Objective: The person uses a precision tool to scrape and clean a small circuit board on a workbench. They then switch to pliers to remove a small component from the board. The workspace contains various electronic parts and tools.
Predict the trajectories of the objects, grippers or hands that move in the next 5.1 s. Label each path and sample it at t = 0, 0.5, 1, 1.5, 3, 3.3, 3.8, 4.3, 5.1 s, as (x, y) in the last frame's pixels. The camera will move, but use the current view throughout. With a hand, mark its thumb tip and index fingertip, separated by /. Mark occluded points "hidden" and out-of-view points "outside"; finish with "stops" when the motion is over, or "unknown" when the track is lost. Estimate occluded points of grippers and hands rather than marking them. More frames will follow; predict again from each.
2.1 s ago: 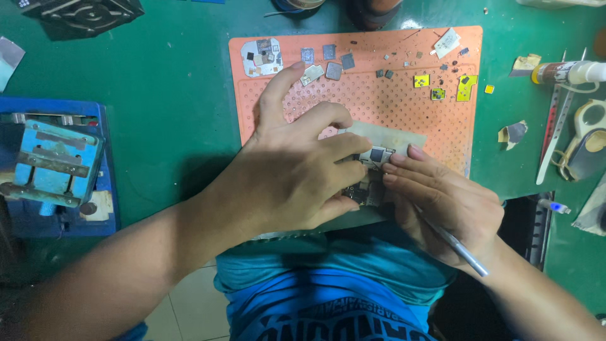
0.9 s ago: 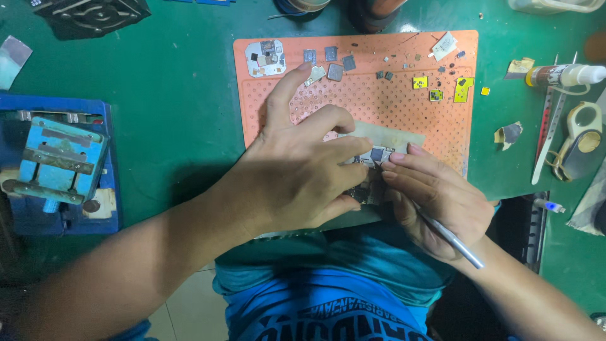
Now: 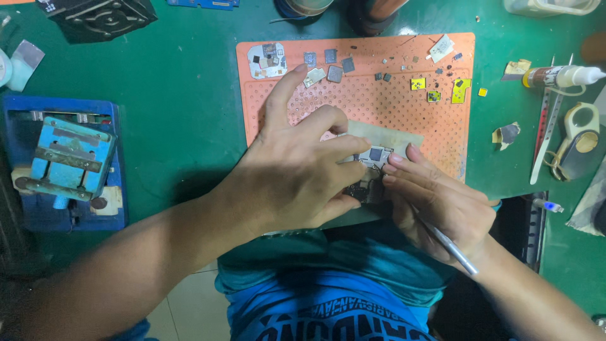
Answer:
small phone circuit board: (369, 173) (371, 174) (371, 158) (372, 156) (371, 156) (370, 158) (371, 160) stops
silver precision knife: (434, 229) (459, 216) (436, 223) (433, 218) (435, 216) (434, 220) (433, 222) (469, 205) (435, 217)
left hand: (357, 192)/(350, 169) (356, 196)/(358, 171) (359, 194)/(352, 164) (357, 186)/(353, 161) (361, 186)/(343, 176) (357, 169)/(342, 174) (358, 174)/(341, 169) (351, 187)/(346, 170) (384, 196)/(356, 154)
right hand: (397, 203)/(388, 183) (423, 190)/(409, 168) (404, 199)/(395, 175) (404, 194)/(392, 170) (405, 185)/(392, 169) (403, 182)/(391, 169) (403, 185)/(391, 172) (438, 181)/(419, 168) (406, 199)/(396, 168)

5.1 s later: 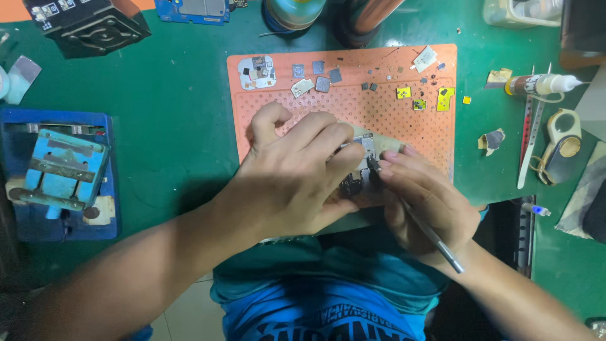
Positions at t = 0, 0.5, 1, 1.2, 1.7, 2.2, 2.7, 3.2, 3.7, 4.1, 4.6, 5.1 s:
small phone circuit board: (361, 166) (356, 164) (355, 164) (355, 166) (355, 166) (355, 171) (357, 158) (352, 154) stops
silver precision knife: (419, 221) (414, 217) (412, 218) (408, 220) (406, 225) (447, 206) (428, 217) (408, 224) (405, 223) (406, 223) (402, 227) (404, 228)
left hand: (371, 201)/(342, 160) (354, 199)/(339, 169) (350, 198)/(337, 172) (348, 190)/(335, 173) (347, 193)/(333, 174) (352, 204)/(340, 171) (354, 194)/(338, 169) (332, 171)/(325, 178) (325, 172)/(325, 180) (326, 176)/(325, 181) (324, 172)/(327, 180) (325, 167)/(328, 178)
right hand: (392, 203)/(382, 174) (389, 200)/(376, 175) (382, 199)/(375, 173) (381, 196)/(373, 174) (379, 205)/(373, 176) (420, 186)/(400, 166) (401, 198)/(391, 177) (384, 203)/(375, 175) (381, 198)/(371, 176) (382, 197)/(370, 176) (379, 192)/(369, 176) (381, 198)/(373, 178)

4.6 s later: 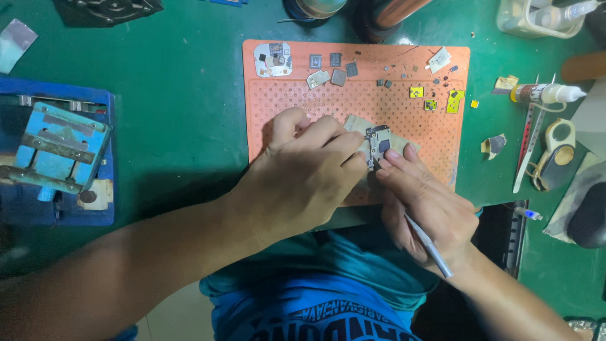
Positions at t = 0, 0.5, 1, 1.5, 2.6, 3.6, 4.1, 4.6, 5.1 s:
small phone circuit board: (368, 150) (368, 149) (367, 148) (366, 148) (365, 148) (378, 174) (383, 160) stops
silver precision knife: (414, 224) (415, 225) (429, 219) (431, 221) (413, 228) (470, 203) (426, 222) (420, 221) (414, 222)
left hand: (337, 165)/(339, 174) (339, 161)/(341, 172) (344, 162)/(343, 172) (341, 168)/(340, 172) (331, 164)/(335, 173) (362, 196)/(402, 133) (360, 174)/(350, 169) (362, 165)/(343, 173) (359, 164)/(342, 176)
right hand: (392, 189)/(382, 172) (393, 195)/(385, 174) (409, 196)/(392, 168) (408, 202)/(397, 175) (387, 202)/(380, 179) (447, 180)/(430, 163) (398, 200)/(390, 174) (396, 199)/(386, 174) (391, 202)/(383, 175)

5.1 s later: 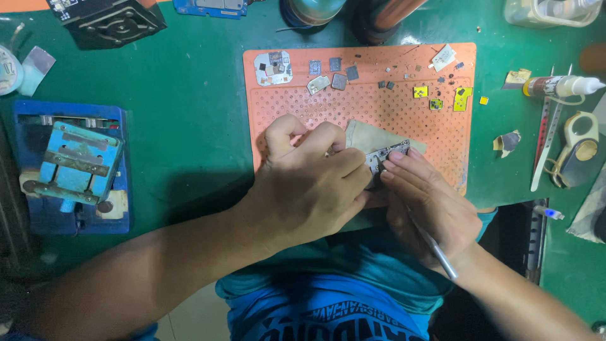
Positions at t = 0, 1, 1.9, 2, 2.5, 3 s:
silver precision knife: (419, 226) (422, 225) (422, 226) (424, 226) (428, 224) (454, 219)
left hand: (361, 169)/(343, 182) (361, 171)/(337, 185) (362, 172)/(337, 185) (364, 177)/(340, 182) (366, 178)/(338, 179) (359, 185)/(358, 154)
right hand: (394, 206)/(385, 179) (397, 204)/(387, 178) (396, 205)/(390, 180) (396, 202)/(388, 179) (403, 203)/(389, 175) (437, 200)/(417, 173)

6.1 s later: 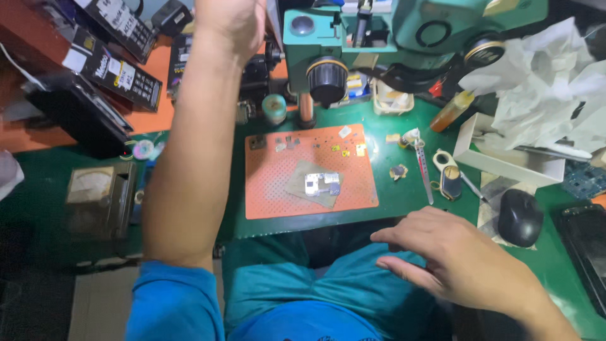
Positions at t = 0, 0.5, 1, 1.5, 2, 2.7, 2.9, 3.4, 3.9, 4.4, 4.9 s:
small phone circuit board: (322, 184) (322, 184) (322, 184) (337, 191) (324, 186) (309, 164) (309, 163) (308, 164) (305, 162) (315, 170) (312, 167)
blue-handled cutting pliers: hidden (327, 268) (320, 253) (381, 175) (351, 150) (329, 171) (329, 171) (329, 173) (327, 171) (336, 166) (328, 171)
right hand: (382, 267)/(372, 244) (333, 291)/(300, 252) (323, 262)/(292, 254) (355, 188)/(362, 167) (332, 170)/(330, 159) (327, 179)/(329, 157) (327, 178)/(329, 156) (327, 181)/(330, 159) (324, 177)/(329, 158) (337, 166)/(338, 156) (330, 178)/(327, 162)

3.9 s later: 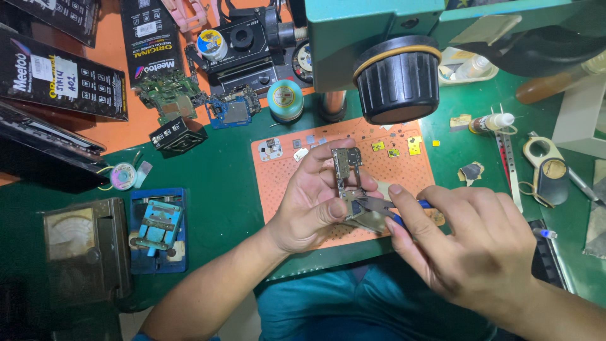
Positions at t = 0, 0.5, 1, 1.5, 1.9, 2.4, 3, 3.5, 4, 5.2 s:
small phone circuit board: (349, 184) (362, 188) (358, 186) (358, 186) (357, 186) (356, 183) (352, 177) (333, 179) (348, 181) (355, 181)
blue-handled cutting pliers: (394, 211) (410, 207) (395, 211) (398, 209) (397, 207) (402, 204) (407, 200) (415, 201) (413, 200) (402, 200)
left hand: (342, 208)/(349, 145) (345, 192)/(365, 160) (337, 189)/(366, 157) (338, 184)/(361, 155) (338, 180)/(357, 159) (334, 176)/(356, 158) (336, 174)/(355, 144) (326, 178)/(345, 144) (341, 178)/(357, 148) (336, 175)/(351, 159)
right hand: (389, 220)/(395, 191) (412, 208)/(409, 188) (398, 219)/(392, 198) (401, 217)/(396, 195) (401, 216)/(395, 196) (406, 211)/(401, 192) (407, 211)/(405, 187) (412, 216)/(413, 186) (412, 215)/(413, 186) (404, 206)/(399, 192)

